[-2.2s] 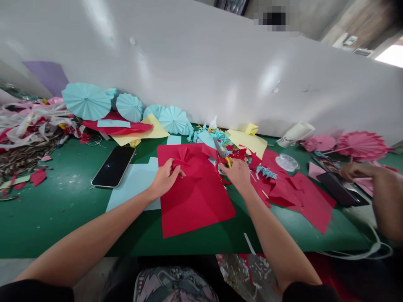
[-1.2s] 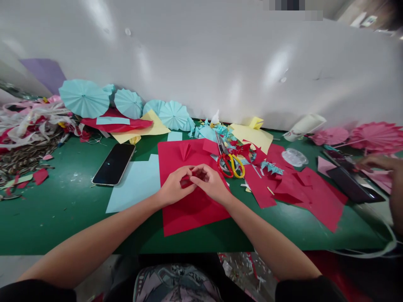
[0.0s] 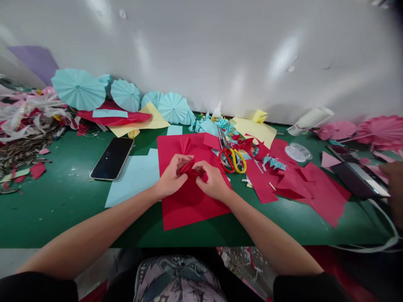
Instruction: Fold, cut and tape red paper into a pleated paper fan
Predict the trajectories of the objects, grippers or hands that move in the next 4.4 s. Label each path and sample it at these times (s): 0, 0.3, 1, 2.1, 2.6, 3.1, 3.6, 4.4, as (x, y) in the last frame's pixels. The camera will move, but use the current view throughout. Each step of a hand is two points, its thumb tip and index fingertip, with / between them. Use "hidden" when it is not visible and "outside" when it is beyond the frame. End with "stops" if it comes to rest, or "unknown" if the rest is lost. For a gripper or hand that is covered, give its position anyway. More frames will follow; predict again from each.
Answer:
left hand: (187, 174)/(189, 163) (186, 170)/(188, 162) (184, 172)/(186, 158) (186, 175)/(189, 161) (182, 174)/(189, 159) (183, 171)/(186, 162) (186, 164)/(186, 167) (183, 160)/(183, 166)
right hand: (199, 177)/(194, 170) (200, 176)/(195, 170) (201, 172)/(192, 167) (201, 173)/(193, 165) (203, 171)/(197, 162) (197, 169)/(193, 168) (199, 163)/(199, 167) (198, 168)/(196, 165)

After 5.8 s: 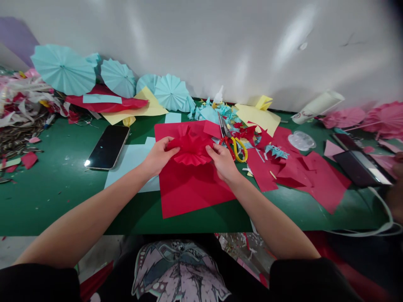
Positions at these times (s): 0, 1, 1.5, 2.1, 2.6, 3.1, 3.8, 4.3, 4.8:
red pleated paper fan: (191, 150) (192, 158) (192, 158) (193, 155) (193, 159) (194, 162) (195, 159) stops
left hand: (181, 147)/(179, 143) (185, 153)/(183, 146) (182, 155)/(182, 145) (181, 154)/(184, 149) (180, 158)/(185, 157) (181, 160)/(192, 158) (181, 160)/(189, 163) (182, 157)/(184, 164) (188, 158)/(191, 154)
right hand: (205, 146)/(204, 151) (198, 155)/(197, 154) (198, 158)/(197, 155) (200, 156)/(196, 150) (201, 160)/(196, 155) (200, 161)/(194, 155) (205, 160)/(196, 159) (196, 163)/(195, 164) (199, 156)/(195, 157)

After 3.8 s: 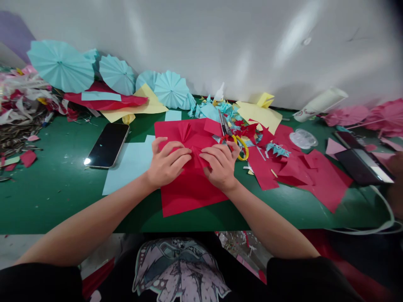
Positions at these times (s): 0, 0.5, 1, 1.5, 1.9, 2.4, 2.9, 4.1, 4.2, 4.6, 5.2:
red pleated paper fan: (195, 158) (193, 158) (193, 157) (196, 165) (194, 166) (191, 165) (192, 152) (197, 151) (196, 151) (199, 159) (197, 167)
left hand: (181, 158)/(189, 161) (182, 155)/(184, 163) (188, 157)/(192, 153) (191, 151)/(190, 147) (188, 160)/(187, 150) (184, 153)/(183, 144) (182, 144)/(179, 143) (184, 145)/(179, 144) (184, 144)/(177, 144) (188, 148)/(183, 150) (187, 161)/(187, 159)
right hand: (206, 158)/(197, 158) (197, 161)/(195, 162) (199, 154)/(195, 155) (204, 150)/(204, 156) (200, 150)/(198, 155) (197, 156)/(198, 159) (205, 147)/(205, 150) (206, 146)/(206, 148) (204, 148)/(204, 149) (198, 159)/(200, 143) (197, 155)/(199, 158)

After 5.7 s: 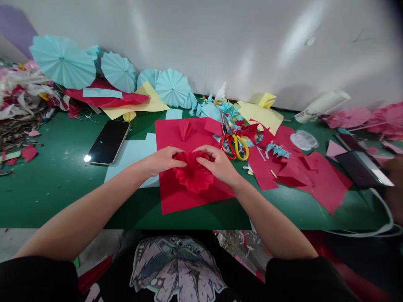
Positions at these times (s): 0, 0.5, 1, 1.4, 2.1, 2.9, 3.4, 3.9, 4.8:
red pleated paper fan: (194, 170) (194, 158) (195, 155) (195, 153) (195, 149) (196, 161) (195, 162) (189, 170) (190, 158)
left hand: (190, 166)/(191, 164) (189, 150)/(186, 152) (189, 154)/(189, 152) (188, 149)/(186, 149) (185, 148)/(186, 146) (191, 154)/(188, 151) (190, 151)/(193, 156) (191, 153)/(186, 160) (179, 135)/(177, 150)
right hand: (196, 158)/(194, 156) (197, 155)/(196, 154) (202, 149)/(201, 147) (202, 149)/(202, 146) (205, 147)/(204, 148) (205, 153)/(201, 151) (204, 156)/(201, 156) (202, 169)/(198, 166) (199, 155)/(203, 155)

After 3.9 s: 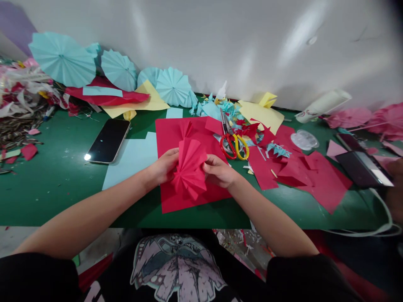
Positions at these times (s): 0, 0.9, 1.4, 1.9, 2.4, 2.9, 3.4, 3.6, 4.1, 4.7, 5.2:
red pleated paper fan: (190, 169) (190, 157) (192, 154) (192, 153) (192, 151) (192, 159) (192, 161) (192, 159) (191, 165) (191, 151) (191, 158)
left hand: (192, 152)/(187, 159) (180, 134)/(178, 149) (188, 146)/(184, 146) (182, 145)/(185, 143) (180, 145)/(184, 143) (186, 158)/(187, 157) (187, 158)/(187, 156) (183, 155)/(188, 153) (181, 155)/(186, 157) (178, 143)/(177, 137) (192, 156)/(191, 150)
right hand: (203, 168)/(198, 165) (199, 154)/(204, 155) (203, 150)/(207, 153) (206, 149)/(207, 150) (208, 148)/(208, 151) (200, 156)/(203, 162) (196, 158)/(196, 159) (199, 155)/(197, 159) (196, 159)/(197, 164) (200, 152)/(199, 151) (197, 156)/(201, 158)

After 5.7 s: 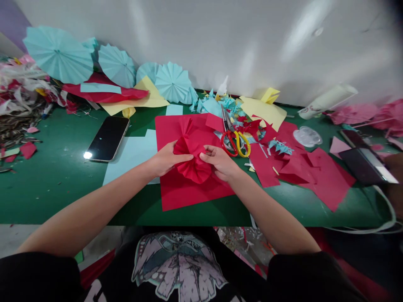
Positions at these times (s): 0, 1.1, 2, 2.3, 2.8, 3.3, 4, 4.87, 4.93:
red pleated paper fan: (195, 158) (190, 145) (197, 148) (195, 149) (194, 153) (191, 144) (195, 151) (191, 142) (192, 142)
left hand: (195, 155)/(195, 147) (194, 151)/(189, 143) (191, 145)/(190, 141) (191, 146)/(191, 143) (191, 148)/(191, 146) (185, 141)/(185, 139) (194, 151)/(193, 148) (181, 137)/(179, 141) (182, 138)/(180, 141)
right hand: (198, 155)/(199, 150) (205, 145)/(208, 145) (207, 142)/(209, 143) (209, 142)/(211, 139) (206, 145)/(211, 149) (206, 144)/(208, 144) (202, 148)/(205, 152) unknown

